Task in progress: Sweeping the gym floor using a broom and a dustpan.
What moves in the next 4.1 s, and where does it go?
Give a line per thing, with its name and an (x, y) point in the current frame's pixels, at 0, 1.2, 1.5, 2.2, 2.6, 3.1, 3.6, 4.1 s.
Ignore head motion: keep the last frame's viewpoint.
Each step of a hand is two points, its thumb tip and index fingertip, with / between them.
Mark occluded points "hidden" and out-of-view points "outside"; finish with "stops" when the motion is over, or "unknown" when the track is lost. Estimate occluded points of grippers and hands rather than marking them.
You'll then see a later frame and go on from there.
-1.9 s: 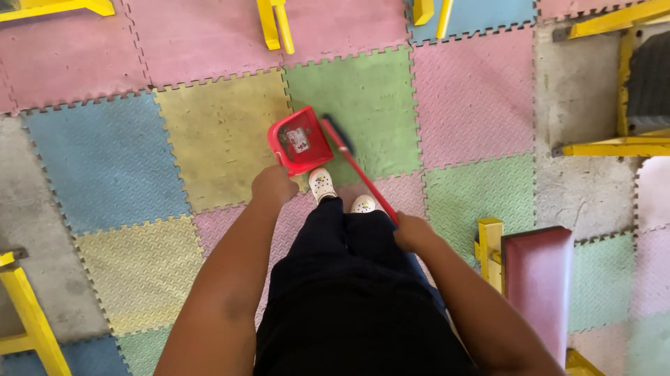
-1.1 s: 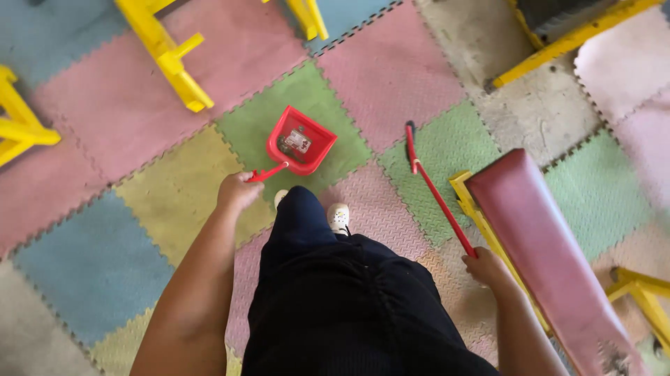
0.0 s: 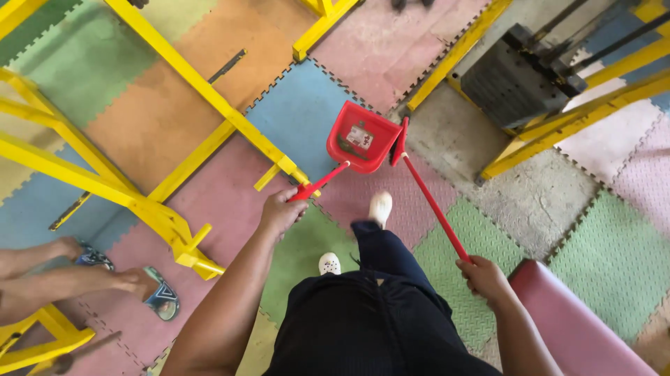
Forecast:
red long-handled dustpan: (360, 141) outside outside outside outside outside outside outside
red broom with black bristles: (427, 195) (409, 11) outside outside outside outside outside outside
left hand: (304, 205)/(303, 191) outside outside outside outside outside outside outside
right hand: (458, 262)/(460, 271) (432, 49)/(436, 59) outside outside outside outside outside outside

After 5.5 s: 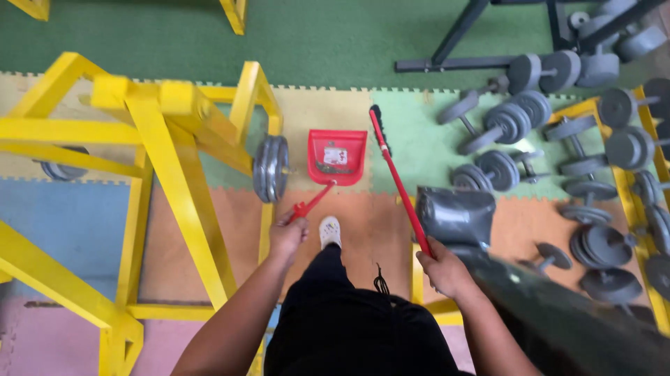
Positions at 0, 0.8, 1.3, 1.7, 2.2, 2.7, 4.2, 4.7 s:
red long-handled dustpan: (336, 160) (304, 102) (295, 81) (297, 77) (299, 73) (309, 30) outside outside
red broom with black bristles: (402, 189) (337, 38) (325, 50) (349, 39) (340, 64) (363, 10) outside outside
left hand: (305, 220)/(303, 210) (306, 132)/(304, 131) (308, 91)/(307, 99) (306, 89)/(305, 98) (307, 92)/(302, 100) (310, 63)/(302, 71) outside outside
right hand: (417, 254)/(423, 240) (392, 84)/(391, 69) (365, 67)/(357, 60) (399, 36)/(389, 33) (384, 65)/(376, 65) (414, 23)/(410, 17) outside outside

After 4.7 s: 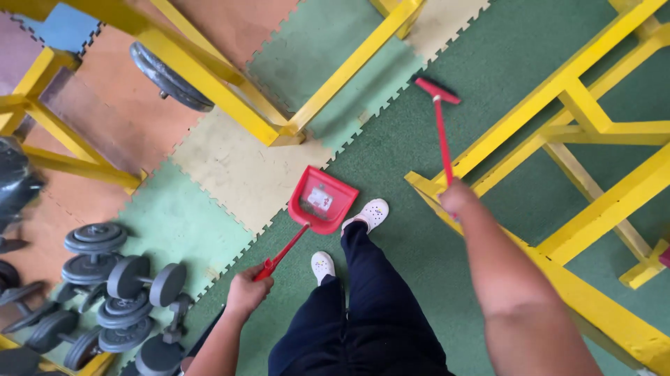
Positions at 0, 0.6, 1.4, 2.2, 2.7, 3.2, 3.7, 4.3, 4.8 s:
red long-handled dustpan: (320, 203) (283, 253) (257, 273) (380, 158) (495, 45) outside outside outside outside
red broom with black bristles: (443, 141) (362, 258) (322, 271) (464, 199) (546, 92) outside outside outside outside
left hand: (270, 277)/(267, 263) (267, 310)/(265, 295) (251, 325)/(246, 310) (319, 231)/(316, 210) (413, 97)/(413, 82) outside outside outside outside
right hand: (442, 194)/(453, 182) (407, 338)/(414, 306) (359, 336)/(359, 306) (465, 271)/(463, 270) (513, 203)/(532, 188) (582, 84)/(592, 85) (624, 26)/(619, 34) outside outside

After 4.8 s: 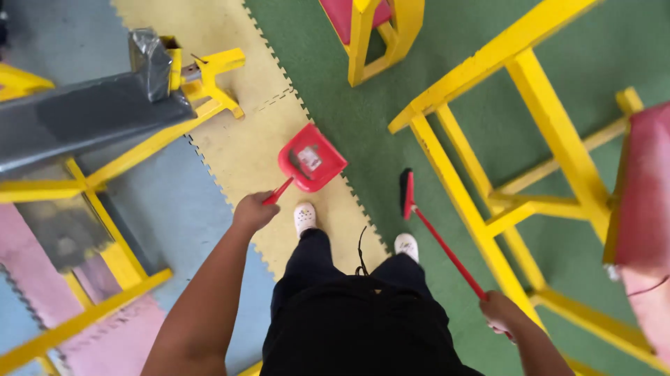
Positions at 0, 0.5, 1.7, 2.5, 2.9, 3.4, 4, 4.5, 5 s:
red long-handled dustpan: (311, 161) (367, 119) (378, 105) (382, 105) (381, 106) (377, 105) (376, 108) (377, 112) (371, 112)
red broom with black bristles: (445, 248) (480, 353) (426, 288) (394, 224) (364, 191) (411, 225) (344, 189) (366, 201) (388, 223)
left hand: (276, 209)/(270, 195) (343, 142)/(342, 135) (340, 108)/(345, 108) (349, 119)/(352, 116) (351, 123)/(353, 122) (350, 119)/(351, 120) (350, 119)/(351, 116) (348, 123)/(350, 121) (342, 123)/(343, 121)
right hand: (481, 303)/(481, 308) outside (410, 348)/(410, 356) (353, 280)/(373, 279) (316, 208)/(334, 213) (365, 253)/(379, 259) (294, 252)/(318, 250) (312, 226)/(335, 228) (337, 245)/(358, 250)

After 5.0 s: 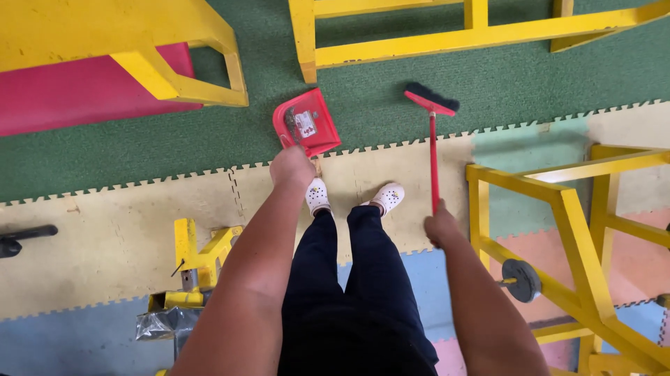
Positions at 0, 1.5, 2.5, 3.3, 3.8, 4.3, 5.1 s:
red long-handled dustpan: (306, 126) (308, 128) (314, 129) (315, 126) (324, 143) (395, 203) (385, 261)
red broom with black bristles: (433, 155) (436, 152) (373, 156) (433, 159) (423, 198) (518, 250) (517, 262)
left hand: (307, 166)/(304, 162) (317, 174)/(311, 166) (322, 174)/(315, 167) (322, 175)/(316, 167) (286, 187)/(286, 174) (341, 257)/(336, 237) (366, 288)/(347, 269)
right hand: (433, 223)/(445, 198) (440, 229)/(448, 217) (386, 224)/(391, 207) (426, 220)/(438, 196) (464, 281)/(468, 276) (539, 306)/(537, 302) (538, 301)/(545, 299)

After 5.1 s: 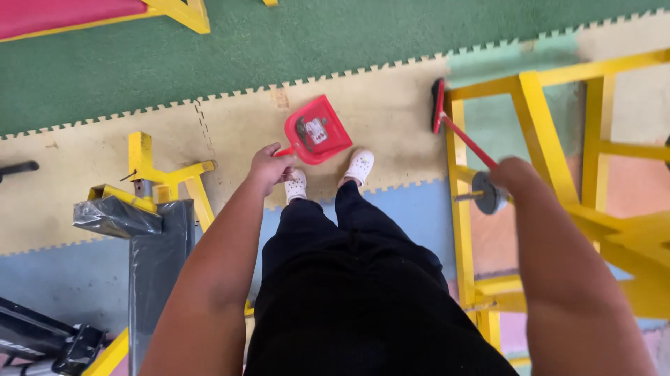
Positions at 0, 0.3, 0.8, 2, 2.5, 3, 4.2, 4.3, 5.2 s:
red long-handled dustpan: (316, 133) (306, 132) (278, 130) (312, 154) (369, 177) (372, 184) (299, 175) (290, 176) (198, 173)
red broom with black bristles: (468, 141) (367, 147) (443, 125) (425, 255) (422, 348) (434, 240) (357, 195) (331, 205) (262, 172)
left hand: (294, 157)/(279, 145) (296, 163)/(289, 149) (254, 162)/(251, 149) (274, 171)/(275, 157) (338, 191)/(334, 176) (348, 206)/(346, 197) (284, 210)/(281, 199) (278, 208)/(274, 197) (193, 208)/(187, 201)
right hand: (490, 179)/(499, 180) (401, 192)/(402, 189) (477, 169)/(485, 164) (423, 333)/(431, 325) (422, 372)/(417, 372) (412, 273)/(410, 268) (371, 252)/(373, 241) (361, 258)/(362, 245) (293, 222)/(296, 211)

